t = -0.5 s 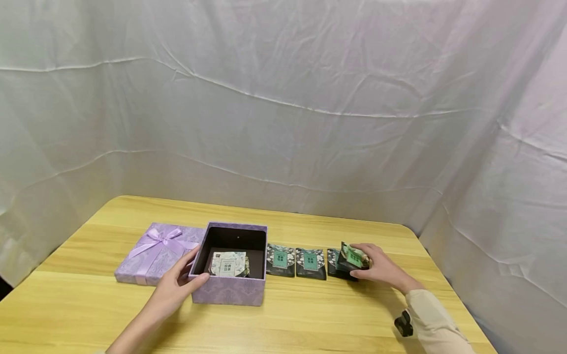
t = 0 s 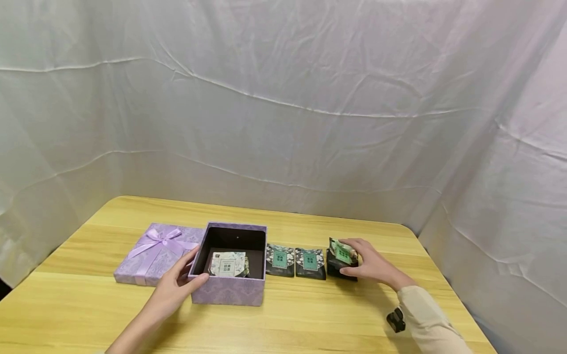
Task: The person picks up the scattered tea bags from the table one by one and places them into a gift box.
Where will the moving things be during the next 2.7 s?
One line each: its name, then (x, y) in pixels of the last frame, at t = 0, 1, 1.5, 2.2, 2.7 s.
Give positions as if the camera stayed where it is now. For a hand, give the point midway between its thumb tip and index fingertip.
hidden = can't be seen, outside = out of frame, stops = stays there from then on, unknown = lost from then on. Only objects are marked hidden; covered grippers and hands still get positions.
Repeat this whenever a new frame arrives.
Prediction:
light green label tea bag: (342, 256) (310, 246) (294, 239) (266, 232) hidden
right hand: (341, 254) (309, 248) (291, 241) (264, 234) unknown

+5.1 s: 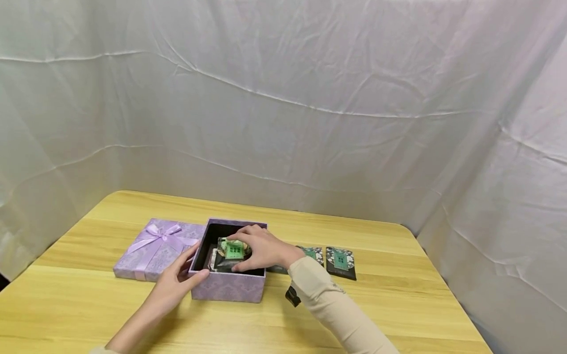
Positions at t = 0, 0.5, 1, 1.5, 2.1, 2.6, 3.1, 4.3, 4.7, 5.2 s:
light green label tea bag: (234, 252) (235, 257) (240, 264) stops
right hand: (231, 253) (234, 257) (234, 247) (258, 235) (304, 239) (332, 250) (342, 261) (344, 262) (342, 259) (334, 258)

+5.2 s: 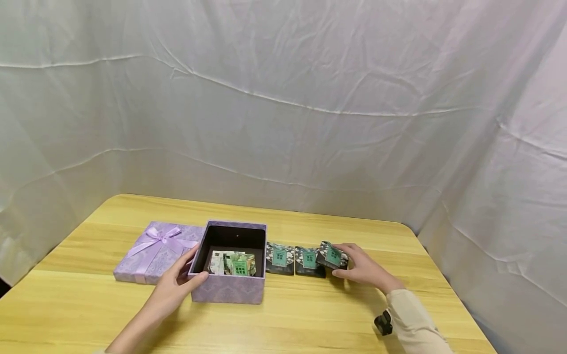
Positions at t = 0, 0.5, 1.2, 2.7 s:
dark tea bag with teal label: (332, 257) (325, 256) (312, 250) (282, 232)
right hand: (334, 258) (327, 258) (313, 251) (286, 236)

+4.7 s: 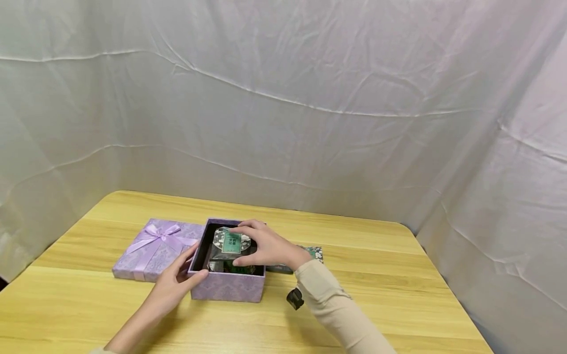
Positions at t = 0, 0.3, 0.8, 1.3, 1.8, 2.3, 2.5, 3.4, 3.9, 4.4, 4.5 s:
dark tea bag with teal label: (230, 244) (227, 250) (227, 256) (227, 262) stops
right hand: (232, 246) (229, 250) (229, 256) (230, 258) (232, 249) (253, 236) (265, 234) (299, 256) (310, 261) stops

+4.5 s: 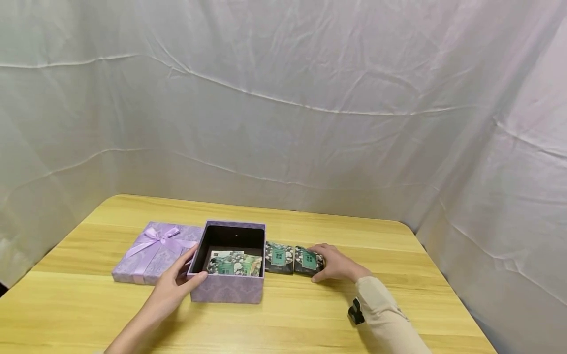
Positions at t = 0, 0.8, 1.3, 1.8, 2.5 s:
dark tea bag with teal label: (308, 261) (311, 262) (311, 261) (306, 257) (296, 251)
right hand: (311, 264) (313, 263) (315, 261) (310, 258) (301, 253)

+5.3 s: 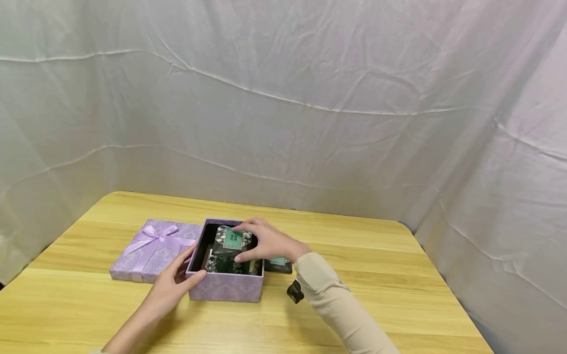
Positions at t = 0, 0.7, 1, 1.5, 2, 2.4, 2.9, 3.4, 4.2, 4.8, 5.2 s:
dark tea bag with teal label: (232, 242) (230, 250) (235, 256) stops
dark tea bag with teal label: (278, 265) (278, 265) (278, 265) (278, 265) (278, 265) (278, 265) (279, 258) (279, 258) (285, 256) (289, 252) (291, 250)
right hand: (234, 244) (233, 252) (233, 253) (246, 235) (267, 234) (279, 248) (284, 254) (282, 259) (288, 256) (291, 254) (294, 252)

